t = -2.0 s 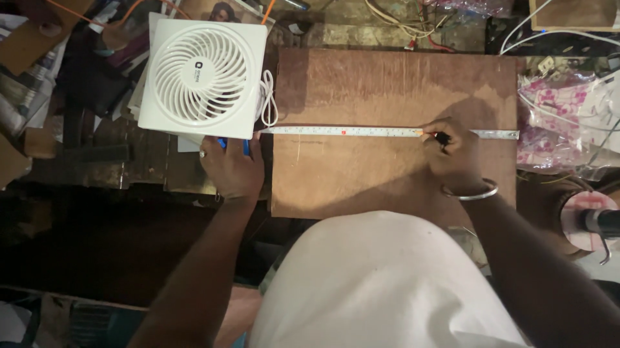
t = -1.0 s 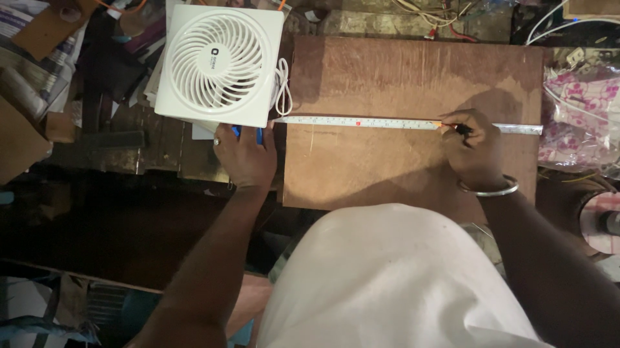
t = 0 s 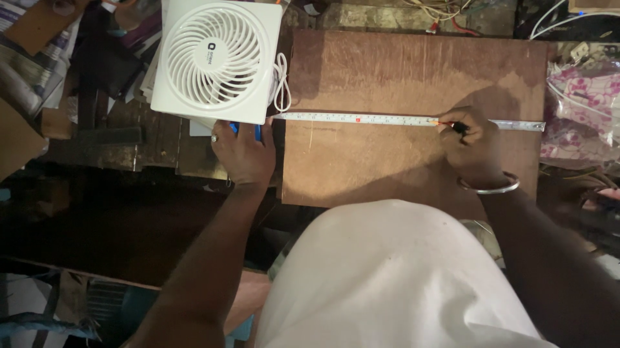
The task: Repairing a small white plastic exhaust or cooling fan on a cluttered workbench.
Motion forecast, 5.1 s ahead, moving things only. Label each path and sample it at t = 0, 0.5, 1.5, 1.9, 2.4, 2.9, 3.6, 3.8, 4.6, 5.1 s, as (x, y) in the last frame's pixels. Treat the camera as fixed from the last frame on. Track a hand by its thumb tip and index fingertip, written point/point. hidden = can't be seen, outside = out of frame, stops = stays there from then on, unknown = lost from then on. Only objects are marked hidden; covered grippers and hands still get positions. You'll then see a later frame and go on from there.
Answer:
blue and white tape measure: (246, 130) (246, 130) (246, 130) (246, 129) (245, 130) (246, 132) (245, 132) (246, 131) (267, 149) (344, 178)
red pencil: (447, 123) (439, 126) (424, 129) (423, 129) (423, 130) (422, 134) (423, 132) (423, 131) (457, 121) (362, 159)
left hand: (267, 123)/(248, 111) (267, 123)/(248, 111) (268, 123)/(250, 109) (267, 123)/(250, 110) (267, 123)/(250, 110) (268, 125)/(251, 111) (267, 125)/(248, 109) (267, 123)/(249, 111) (296, 149)/(275, 137) (353, 177)/(348, 178)
right hand: (444, 128)/(443, 122) (441, 129)/(439, 124) (425, 132)/(423, 126) (424, 132)/(424, 126) (425, 132)/(423, 128) (426, 135)/(425, 130) (425, 134)/(424, 129) (425, 134)/(423, 129) (456, 141)/(445, 134) (375, 180)/(356, 163)

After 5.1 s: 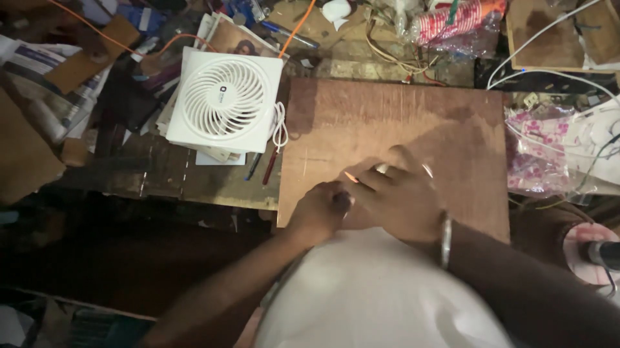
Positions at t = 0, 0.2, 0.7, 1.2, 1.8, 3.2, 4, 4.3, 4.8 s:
blue and white tape measure: (340, 201) (335, 197) (367, 189) (492, 189) (492, 177) (513, 162) (300, 145) (295, 150) (523, 174)
red pencil: (356, 181) (407, 154) (461, 164) (498, 171) hidden hidden (349, 124) (297, 128) (396, 133)
left hand: (348, 200)/(343, 202) (340, 188)/(339, 188) (356, 181)/(364, 179) (281, 165)/(285, 170) (291, 146)/(285, 145) (283, 149)/(273, 147) (282, 147)/(279, 154) (282, 145)/(278, 147) (283, 146)/(276, 145)
right hand: (367, 200)/(350, 184) (382, 190)/(384, 165) (364, 204)/(364, 177) (476, 191)/(488, 183) (469, 178)/(482, 176) (494, 167)/(502, 170) (340, 161)/(342, 132) (295, 164)/(291, 139) (541, 188)/(541, 168)

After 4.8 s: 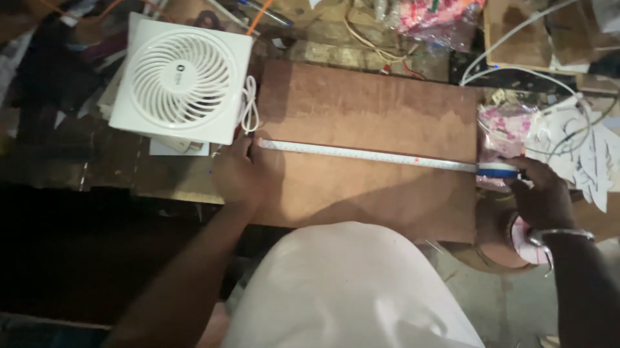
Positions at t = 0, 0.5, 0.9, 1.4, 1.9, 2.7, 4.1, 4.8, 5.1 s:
blue and white tape measure: (497, 171) (510, 164) (500, 174) (498, 174) (494, 172) (494, 171) (499, 169) (485, 183) (377, 206)
red pencil: (378, 130) (483, 135) (388, 145) (386, 156) (384, 157) (383, 156) (452, 153) (407, 170) (382, 180)
left hand: (259, 143)/(251, 142) (257, 144)/(256, 138) (261, 145)/(258, 141) (261, 146)/(258, 141) (260, 146)/(257, 143) (260, 146)/(258, 143) (258, 145)/(256, 143) (291, 177)/(285, 172) (353, 196)/(350, 190)
right hand: (509, 183)/(510, 163) (464, 161)/(463, 145) (390, 150)/(383, 142) (389, 157)/(385, 154) (387, 158)/(384, 156) (385, 158)/(383, 155) (456, 155)/(449, 140) (478, 189)/(481, 173) (365, 214)/(363, 195)

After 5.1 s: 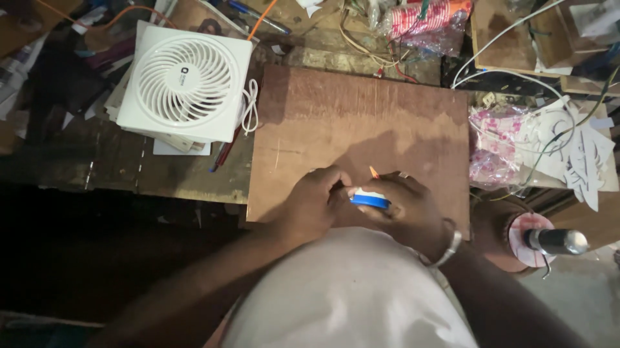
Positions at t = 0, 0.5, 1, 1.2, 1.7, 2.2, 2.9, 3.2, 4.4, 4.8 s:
blue and white tape measure: (370, 199) (292, 209) (255, 226) (254, 228) (249, 143) (288, 34) (323, 178) (343, 211) (255, 149) (253, 144)
red pencil: (375, 174) (358, 131) hidden hidden hidden hidden (408, 170) (355, 172) (470, 173) (467, 164)
brown plywood board: (361, 153) (361, 153) (353, 151) (347, 162) (380, 100) (363, 128) (364, 111) stops
left hand: (347, 190)/(344, 184) (298, 202)/(299, 199) (248, 206)/(262, 210) (247, 208)/(258, 214) (241, 126)/(251, 129) (288, 7)/(282, 13) (334, 173)/(332, 157) (355, 232)/(342, 184) (274, 147)/(258, 131) (269, 146)/(254, 125)
right hand: (358, 207)/(356, 188) (345, 139)/(347, 134) (361, 94)/(367, 80) (370, 99)/(379, 93) (474, 65)/(467, 75) (447, 143)/(443, 155) (403, 177)/(399, 166) (353, 203)/(348, 194) (455, 172)/(461, 173) (455, 175)/(460, 174)

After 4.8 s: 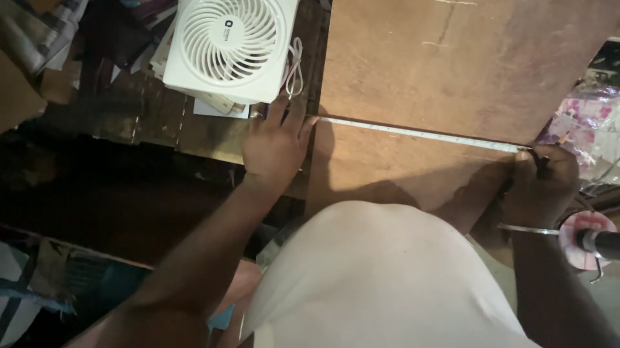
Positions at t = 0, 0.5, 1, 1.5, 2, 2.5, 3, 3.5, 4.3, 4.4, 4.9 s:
blue and white tape measure: (295, 116) (293, 113) (282, 112) stops
red pencil: (542, 150) (537, 154) (466, 162) (433, 149) stops
right hand: (524, 161)/(531, 161) (523, 160)/(529, 160) (470, 158)/(466, 145) (432, 152)/(435, 146) (430, 151)/(430, 147) (428, 151)/(430, 145) (427, 152)/(429, 146) (428, 153)/(429, 148) (428, 152)/(430, 146) (426, 156)/(428, 151) (430, 153)/(433, 147)

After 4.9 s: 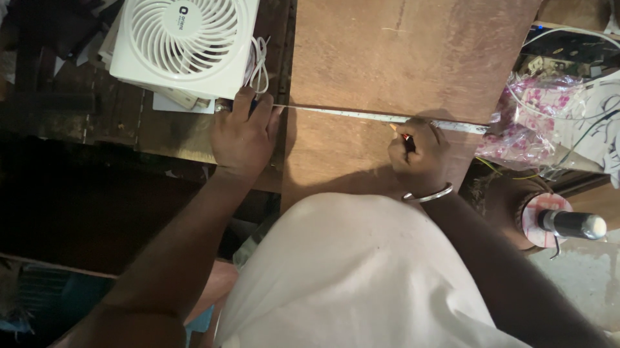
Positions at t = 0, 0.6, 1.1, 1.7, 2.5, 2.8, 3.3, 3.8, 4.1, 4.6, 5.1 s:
blue and white tape measure: (243, 104) (242, 105) (242, 106) (287, 133) (386, 153) (468, 145) (503, 141) (511, 142) (510, 142) (504, 149) (503, 152)
red pencil: (400, 133) (397, 132) (480, 113) (439, 120) (469, 117) (479, 116) (501, 122) (502, 130) stops
left hand: (278, 110)/(267, 97) (277, 112)/(266, 98) (274, 111)/(264, 98) (298, 129)/(285, 116) (376, 145)/(384, 140) (296, 114)/(301, 123) (293, 114)/(282, 121) (306, 112)/(291, 118) (308, 111)/(290, 111) (309, 111)/(292, 111) (318, 115)/(302, 103)
right hand: (399, 137)/(401, 131) (397, 138)/(396, 132) (455, 128)/(461, 123) (429, 143)/(431, 134) (382, 169)/(377, 131) (459, 150)/(464, 129) (478, 138)/(492, 135) (489, 138)/(498, 130) (490, 140)/(504, 133) (487, 141)/(498, 136) (489, 139)/(500, 137)

